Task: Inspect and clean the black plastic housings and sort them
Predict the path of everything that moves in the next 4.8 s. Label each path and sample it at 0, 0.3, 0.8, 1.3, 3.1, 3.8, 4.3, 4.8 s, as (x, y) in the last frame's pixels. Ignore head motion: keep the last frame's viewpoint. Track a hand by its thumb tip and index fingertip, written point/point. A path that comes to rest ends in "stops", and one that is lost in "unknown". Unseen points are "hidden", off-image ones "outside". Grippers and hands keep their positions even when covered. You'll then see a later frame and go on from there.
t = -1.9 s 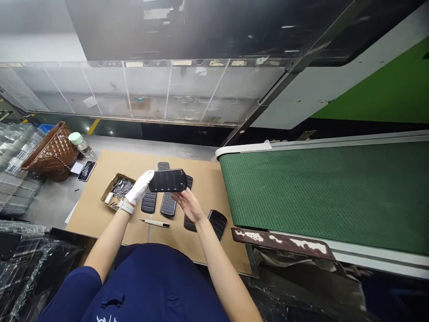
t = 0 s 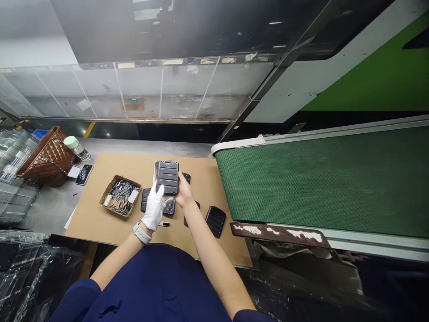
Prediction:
black ribbed plastic housing: (168, 177) (168, 177) (171, 179) outside hidden hidden hidden hidden
black ribbed plastic housing: hidden hidden hidden hidden (190, 180) (165, 187) stops
left hand: (165, 184)/(164, 177) (165, 185)/(163, 176) (167, 187)/(166, 178) (154, 207)/(151, 203) (189, 183)/(183, 173) (171, 198)/(164, 178) (172, 196)/(166, 177) (168, 199)/(160, 180)
right hand: (177, 170)/(171, 170) (177, 170)/(170, 170) (177, 172)/(172, 172) outside (201, 194)/(201, 179) (171, 198)/(176, 185) (178, 194)/(176, 185) (177, 196)/(177, 185)

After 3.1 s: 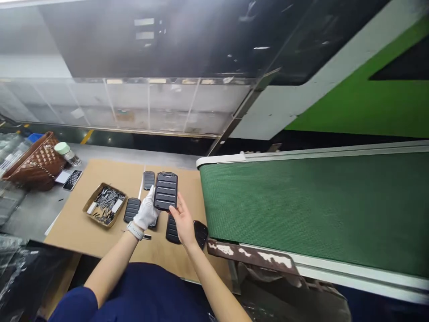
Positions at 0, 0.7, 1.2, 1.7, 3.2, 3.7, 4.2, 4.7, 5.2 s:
black ribbed plastic housing: (166, 191) (141, 197) (141, 197) (142, 198) (118, 223) (74, 218) (56, 215) (35, 223) (77, 219)
left hand: (163, 195)/(162, 184) (145, 209)/(141, 188) (144, 207)/(142, 188) (143, 209)/(139, 190) (113, 212)/(131, 213) (70, 214)/(79, 207) (57, 210)/(60, 204) (36, 212)/(44, 212) unknown
right hand: (172, 206)/(177, 191) (143, 208)/(153, 195) (150, 205)/(153, 195) (149, 207)/(153, 196) (114, 233)/(129, 211) (87, 219)/(90, 211) (67, 224)/(66, 228) (71, 208)/(70, 203) unknown

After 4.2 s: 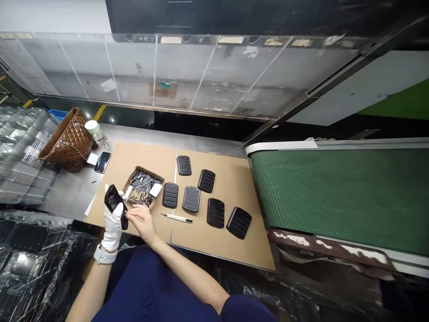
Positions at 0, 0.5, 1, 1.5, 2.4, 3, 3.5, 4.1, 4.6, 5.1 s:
black ribbed plastic housing: (116, 207) (88, 212) (135, 210) (184, 207) (181, 193) (183, 193) (196, 198) (195, 208) (204, 237) (183, 209)
left hand: (117, 201)/(115, 194) (86, 201)/(94, 201) unknown
right hand: (126, 215)/(125, 219) (131, 199)/(128, 194) unknown

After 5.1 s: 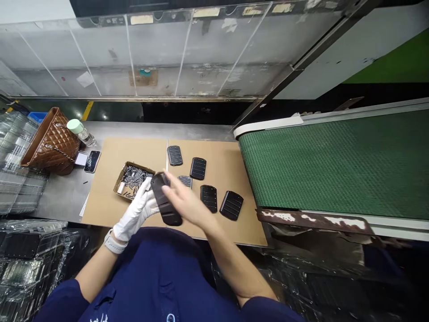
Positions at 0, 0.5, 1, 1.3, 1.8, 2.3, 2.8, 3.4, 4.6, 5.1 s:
black ribbed plastic housing: (166, 199) (127, 199) (132, 190) (136, 189) (155, 193) (154, 195) (154, 197) (153, 197) (134, 196) (108, 218)
slim silver utility knife: hidden (166, 208) (174, 208) (181, 207) (167, 183) (164, 186) (160, 188) (159, 188) (180, 213) (177, 215)
left hand: (150, 193)/(154, 184) (119, 188)/(132, 185) (116, 181)/(130, 173) (117, 178)/(138, 168) (144, 184)/(158, 173) (144, 184)/(160, 175) (140, 188)/(156, 177) (140, 188)/(153, 175) (110, 183)/(138, 177) (106, 206)/(110, 200)
right hand: (161, 187)/(155, 173) (176, 211)/(170, 208) (172, 213)/(168, 198) (175, 210)/(168, 194) (160, 188)/(153, 170) (159, 191)/(151, 173) (158, 192)/(148, 172) (158, 189)/(147, 171) (172, 211)/(167, 204) (145, 187)/(143, 180)

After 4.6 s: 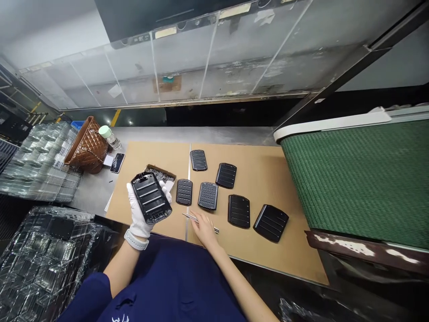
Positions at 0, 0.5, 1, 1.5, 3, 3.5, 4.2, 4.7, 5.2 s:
black ribbed plastic housing: (151, 197) (128, 215) (128, 214) (124, 216) hidden hidden (123, 196) (126, 201) (126, 208)
white sponge block: hidden (165, 189) (150, 207) (151, 203) (142, 216) (139, 212) (138, 204) (140, 199) (145, 192)
left hand: (130, 183)/(157, 179) (127, 203)/(131, 198) (131, 214)/(134, 219) (127, 217)/(131, 211) unknown
right hand: (192, 220)/(188, 211) (165, 191)/(163, 184) (140, 215)/(138, 197) (136, 216)/(140, 191) (135, 217)/(130, 209) (134, 212)/(132, 205) (135, 214)/(133, 208) (134, 212)/(131, 206) (141, 198)/(140, 192)

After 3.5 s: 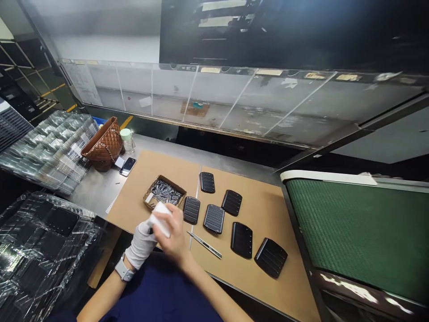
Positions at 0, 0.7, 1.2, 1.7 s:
black ribbed plastic housing: hidden (146, 198) (147, 204) (145, 212)
white sponge block: (161, 219) (160, 210) (161, 206) (161, 200)
right hand: (161, 217)/(158, 210) (160, 220)/(159, 213) (156, 217)/(155, 211) (158, 205)/(158, 199)

